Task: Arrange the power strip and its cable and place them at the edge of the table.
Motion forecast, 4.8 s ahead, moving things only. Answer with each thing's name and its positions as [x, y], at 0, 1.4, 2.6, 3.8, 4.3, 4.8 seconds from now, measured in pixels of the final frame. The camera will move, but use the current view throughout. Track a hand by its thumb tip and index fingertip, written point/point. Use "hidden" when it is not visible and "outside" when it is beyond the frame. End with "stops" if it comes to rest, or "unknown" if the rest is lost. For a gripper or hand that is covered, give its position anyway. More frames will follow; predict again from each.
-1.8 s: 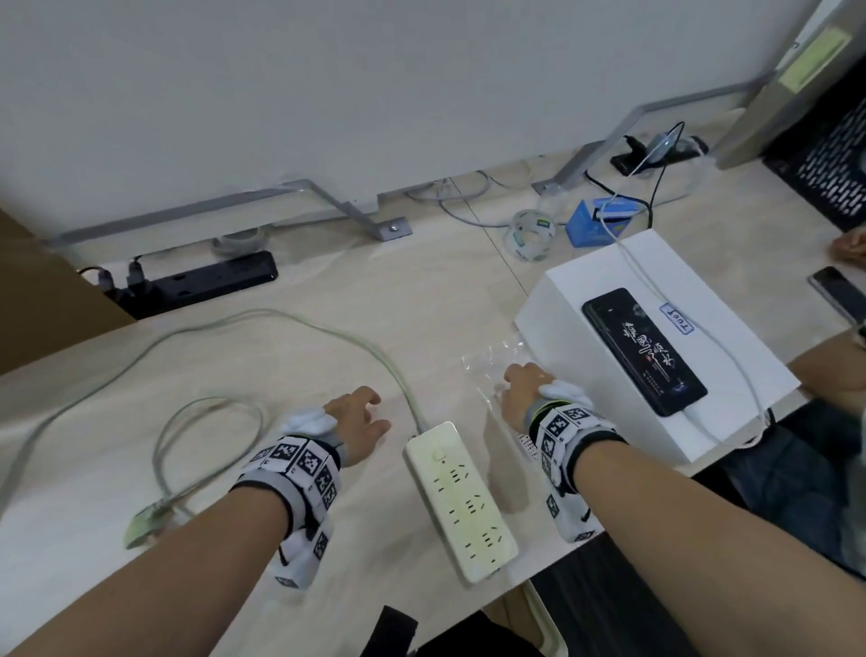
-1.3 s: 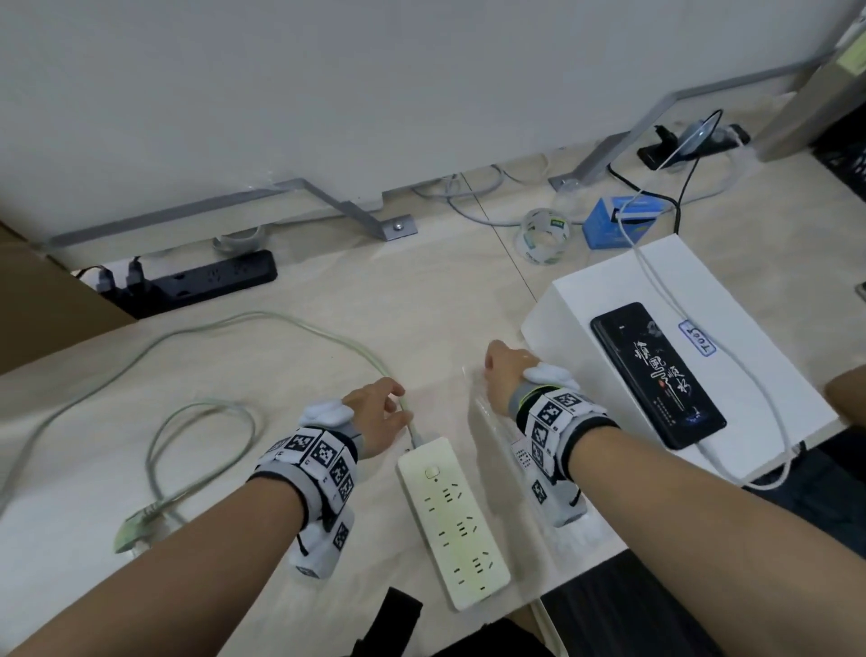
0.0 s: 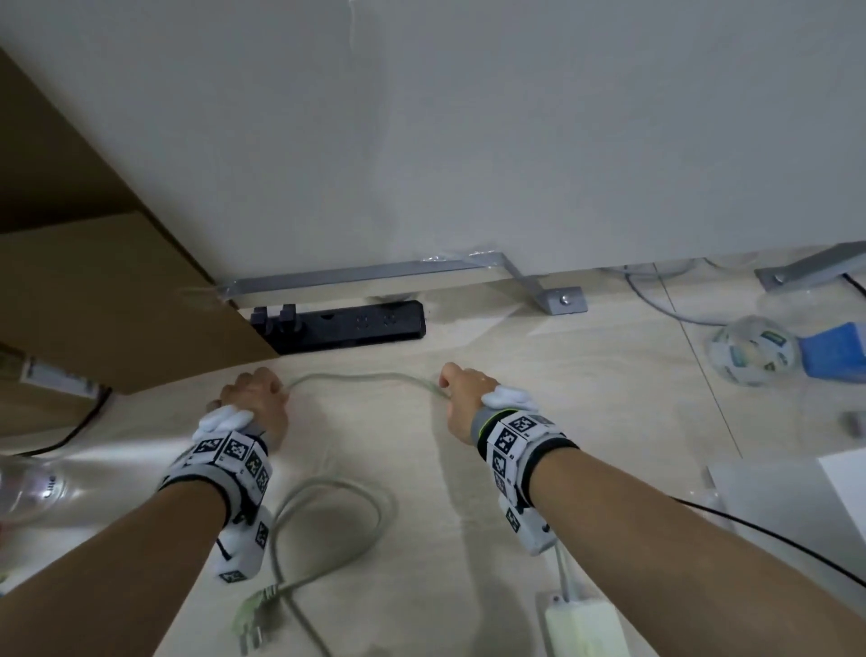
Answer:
white power strip cable with plug: [338, 378] [509, 320] [298, 387] [421, 367] [415, 365] [393, 371]
left hand: [280, 392]/[277, 395] [484, 337]/[484, 314] [154, 559]/[168, 540] [301, 425]/[315, 419] [314, 435]/[320, 455] [324, 430]/[332, 437]
right hand: [455, 408]/[446, 390] [591, 334]/[605, 350] [374, 494]/[365, 505] [541, 385]/[534, 380] [434, 446]/[426, 451] [425, 434]/[426, 430]

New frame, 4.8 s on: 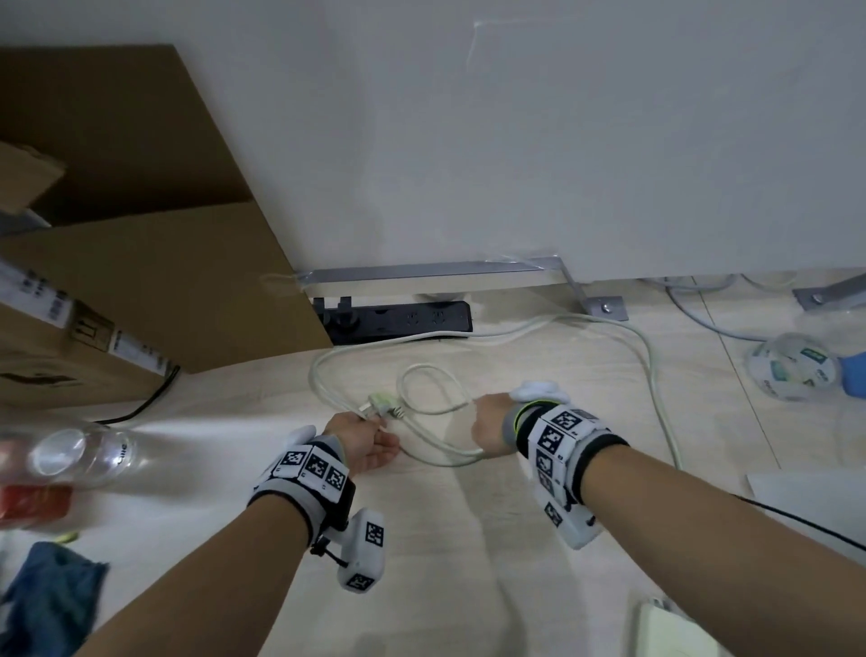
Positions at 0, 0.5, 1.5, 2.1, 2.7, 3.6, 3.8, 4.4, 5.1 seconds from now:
white power strip cable with plug: [440, 368] [448, 355] [496, 337] [519, 329] [524, 328] [574, 296] [566, 308] [556, 319] [557, 326]
white zip tie: hidden hidden hidden hidden [611, 334] hidden hidden hidden [595, 303]
left hand: [377, 419]/[384, 426] [388, 403]/[391, 404] [491, 470]/[494, 360] [553, 360]/[542, 333] [604, 347]/[585, 353] [585, 294]/[585, 309] [582, 316]/[569, 304] [545, 297]/[547, 305] [581, 322]/[583, 328]
right hand: [477, 427]/[477, 424] [502, 376]/[503, 351] [614, 310]/[596, 339] [612, 336]/[619, 328] [614, 329]/[599, 325] [611, 284]/[598, 296] [603, 286]/[596, 300] [593, 287]/[585, 296] [599, 314]/[597, 324]

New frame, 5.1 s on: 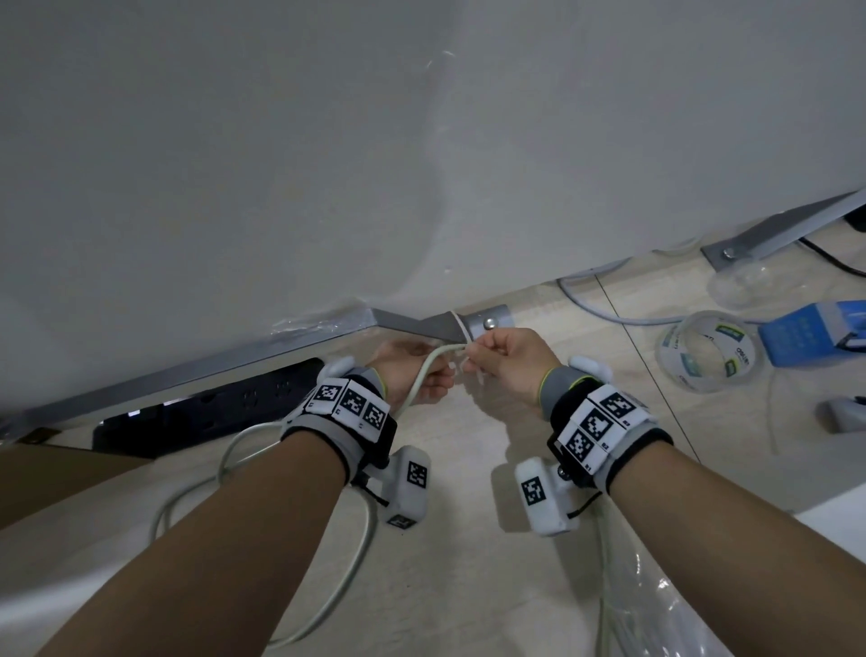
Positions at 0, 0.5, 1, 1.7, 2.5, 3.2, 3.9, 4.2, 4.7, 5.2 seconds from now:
white power strip cable with plug: [421, 373] [420, 371] [422, 370] [420, 370] [433, 347] [435, 338] stops
white zip tie: [461, 332] [465, 331] [468, 329] [465, 329] [463, 326] [444, 337] [450, 318] [449, 343] [437, 354] [451, 323]
left hand: [451, 357]/[454, 365] [459, 361]/[457, 369] [459, 359]/[460, 365] [457, 354]/[458, 363] [434, 348]/[443, 368] [431, 338]/[423, 378] stops
right hand: [468, 346]/[468, 359] [467, 333]/[467, 350] [469, 332]/[467, 348] [462, 339]/[465, 354] [467, 340]/[467, 350] [457, 374]/[462, 352] [478, 331]/[473, 320] [477, 393]/[462, 389] [455, 378]/[448, 389] [459, 341]/[456, 346]

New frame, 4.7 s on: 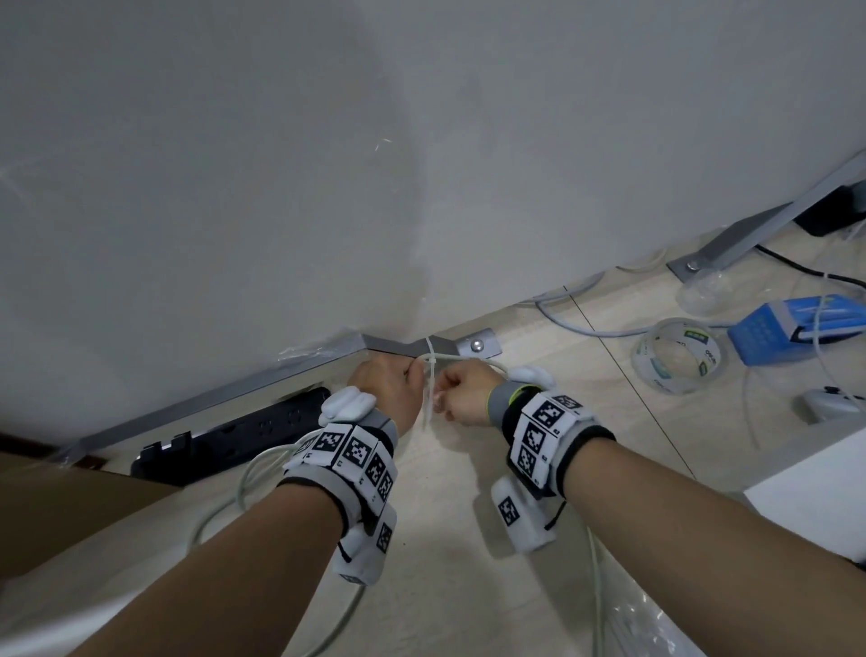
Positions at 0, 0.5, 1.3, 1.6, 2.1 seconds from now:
white power strip cable with plug: [422, 359] [422, 359] [360, 429] stops
white zip tie: [430, 377] [443, 349] [438, 364] stops
left hand: [417, 356]/[409, 390] [418, 356]/[410, 391] [452, 413]/[458, 400] [386, 474]/[388, 449] [306, 618]/[318, 593]
right hand: [442, 393]/[435, 403] [445, 361]/[443, 366] [436, 448]/[441, 448] [418, 492]/[418, 457] outside

